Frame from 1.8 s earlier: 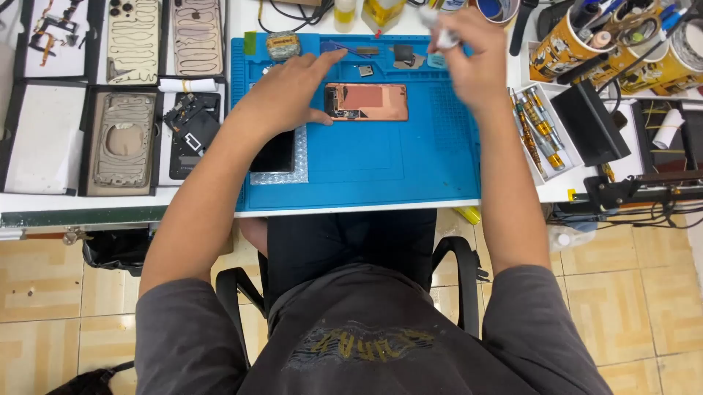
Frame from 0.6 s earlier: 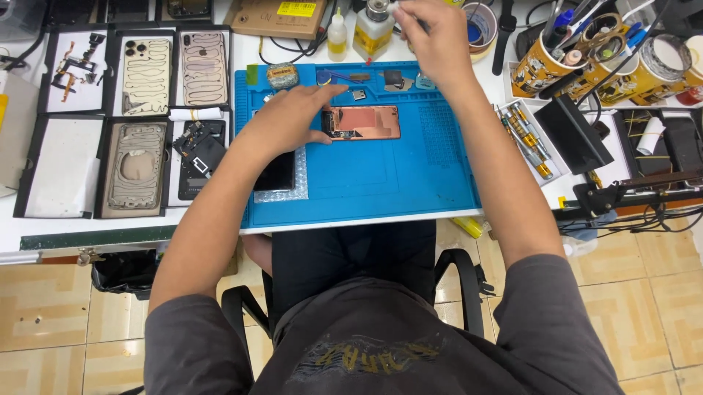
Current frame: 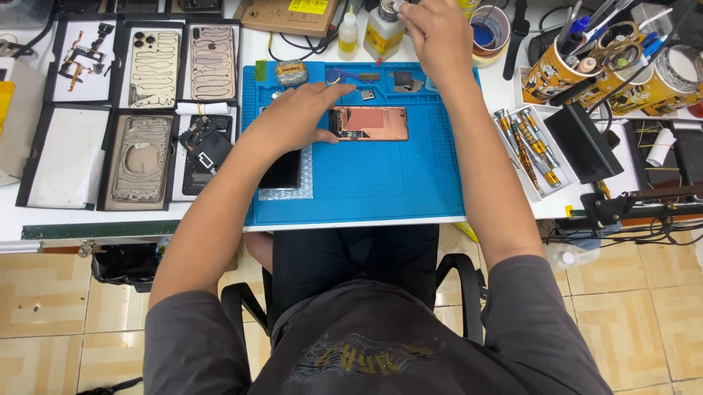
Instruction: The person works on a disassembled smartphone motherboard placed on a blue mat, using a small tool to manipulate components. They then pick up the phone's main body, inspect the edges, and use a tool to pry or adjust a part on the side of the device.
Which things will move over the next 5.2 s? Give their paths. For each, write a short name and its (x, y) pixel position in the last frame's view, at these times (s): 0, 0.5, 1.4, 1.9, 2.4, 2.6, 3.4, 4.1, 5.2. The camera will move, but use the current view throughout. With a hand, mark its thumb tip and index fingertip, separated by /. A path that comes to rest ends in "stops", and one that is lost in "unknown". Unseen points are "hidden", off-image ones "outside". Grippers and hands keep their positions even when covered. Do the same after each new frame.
small crumpled white cleaning wipe: (399, 5) (403, 36) (359, 116) (358, 117) (358, 113) stops
right hand: (404, 15)/(403, 7) (400, 38)/(395, 34) (363, 117)/(359, 116) (362, 121)/(358, 118) (364, 119)/(358, 112) (365, 121)/(357, 116) (361, 116)/(358, 111) stops

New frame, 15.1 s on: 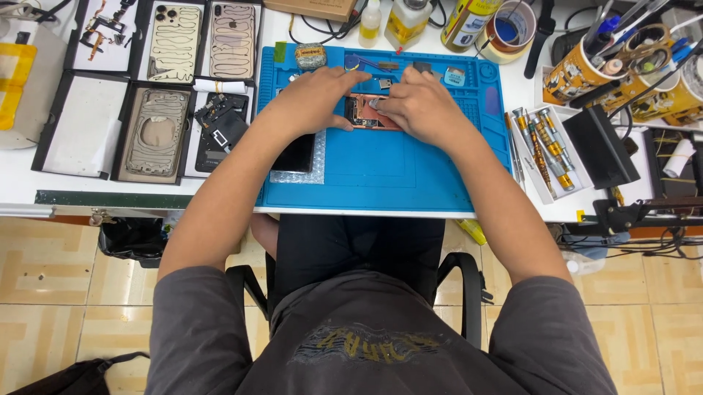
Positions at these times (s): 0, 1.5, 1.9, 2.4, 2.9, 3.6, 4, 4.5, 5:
small crumpled white cleaning wipe: (375, 104) (370, 101) (375, 108) (374, 106) (374, 106) (371, 109) (391, 73) (472, 24) (468, 27)
right hand: (378, 111)/(374, 106) (373, 108)/(373, 105) (381, 118)/(385, 119) (377, 115)/(375, 108) (375, 113)/(373, 109) (377, 117)/(373, 112) (398, 84)/(388, 81) (485, 26)/(484, 44) (479, 30)/(468, 34)

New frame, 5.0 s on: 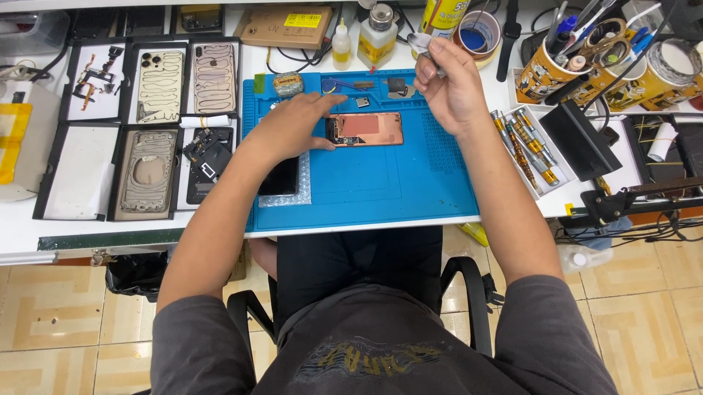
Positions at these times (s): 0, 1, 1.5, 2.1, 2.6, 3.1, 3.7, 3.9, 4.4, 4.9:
small crumpled white cleaning wipe: (422, 44) (384, 14) (358, 119) (348, 120) stops
right hand: (432, 46)/(423, 49) (395, 23)/(390, 15) (368, 125)/(362, 118) (353, 128)/(349, 118) stops

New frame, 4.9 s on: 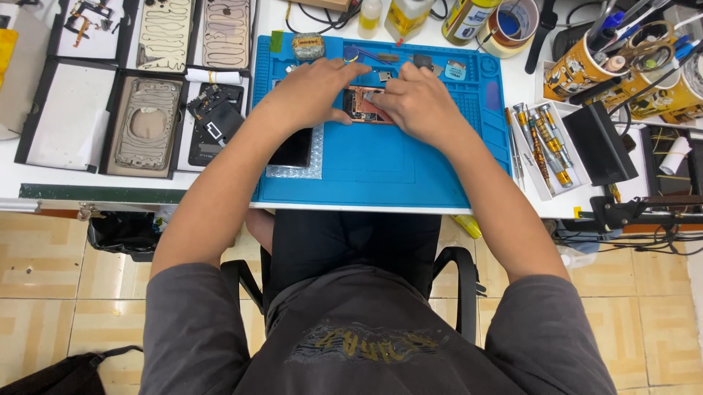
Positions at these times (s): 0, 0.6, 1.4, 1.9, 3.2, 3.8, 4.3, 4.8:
small crumpled white cleaning wipe: (369, 97) (368, 98) (367, 101) (367, 99) (369, 93) (369, 94) (423, 62) (394, 91)
right hand: (374, 105)/(368, 96) (373, 106)/(371, 98) (372, 108)/(368, 102) (370, 107)/(368, 100) (374, 101)/(369, 92) (373, 104)/(369, 96) (425, 69)/(419, 67) (388, 95)/(391, 86)

